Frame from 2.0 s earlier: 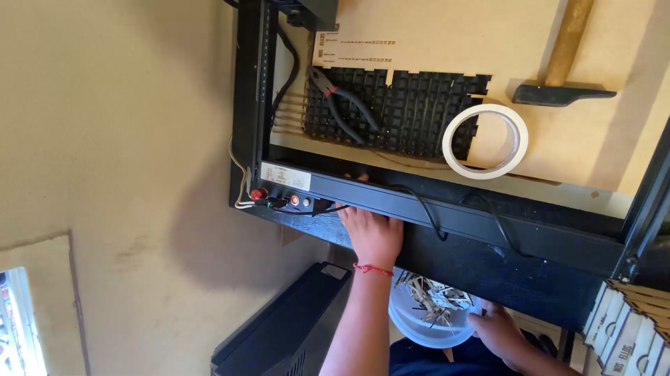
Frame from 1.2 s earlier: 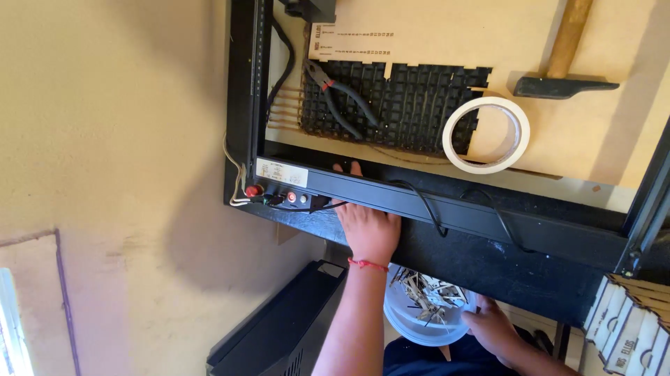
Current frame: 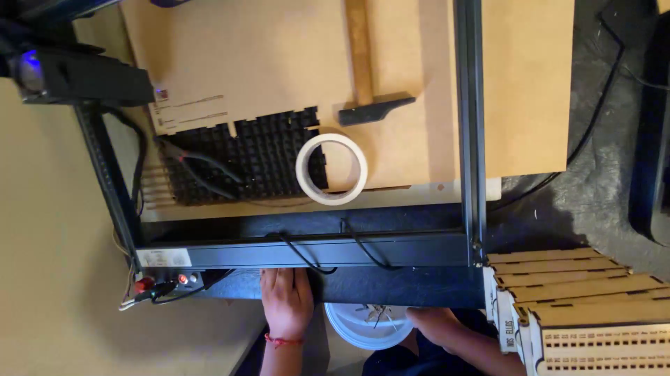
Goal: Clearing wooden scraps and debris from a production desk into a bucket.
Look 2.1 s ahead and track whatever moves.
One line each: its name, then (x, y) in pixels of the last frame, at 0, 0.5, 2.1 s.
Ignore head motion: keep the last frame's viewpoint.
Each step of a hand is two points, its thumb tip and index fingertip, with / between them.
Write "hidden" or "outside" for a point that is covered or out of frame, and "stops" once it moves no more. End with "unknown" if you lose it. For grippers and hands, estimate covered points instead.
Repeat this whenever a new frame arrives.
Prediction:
translucent plastic bucket of wood scraps: (368, 322) (365, 317) outside
left hand: (297, 266)/(296, 255) (318, 291)/(319, 283) outside
right hand: (411, 313)/(414, 324) (403, 304)/(402, 298) outside

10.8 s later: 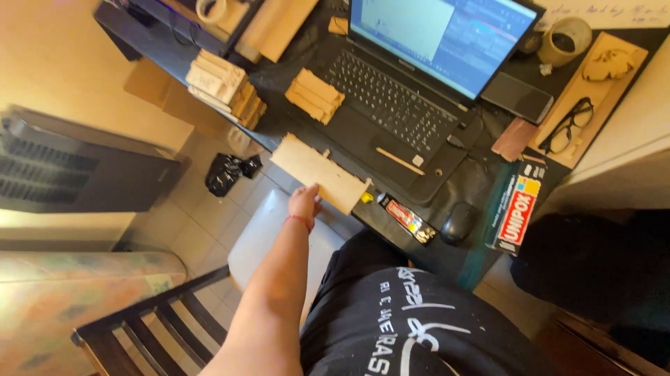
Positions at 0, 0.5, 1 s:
flat rectangular wooden offcut: (319, 173) (364, 163) (366, 118)
left hand: (315, 184)/(311, 187) (347, 185)/(356, 171) (338, 121)/(355, 123)

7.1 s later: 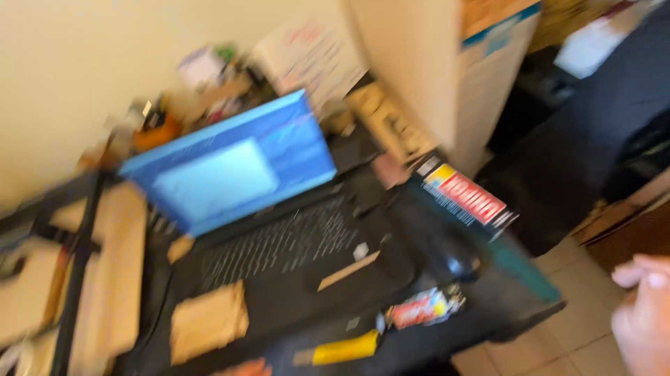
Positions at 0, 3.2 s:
left hand: outside/(262, 371) outside
right hand: (650, 291)/(625, 278) outside

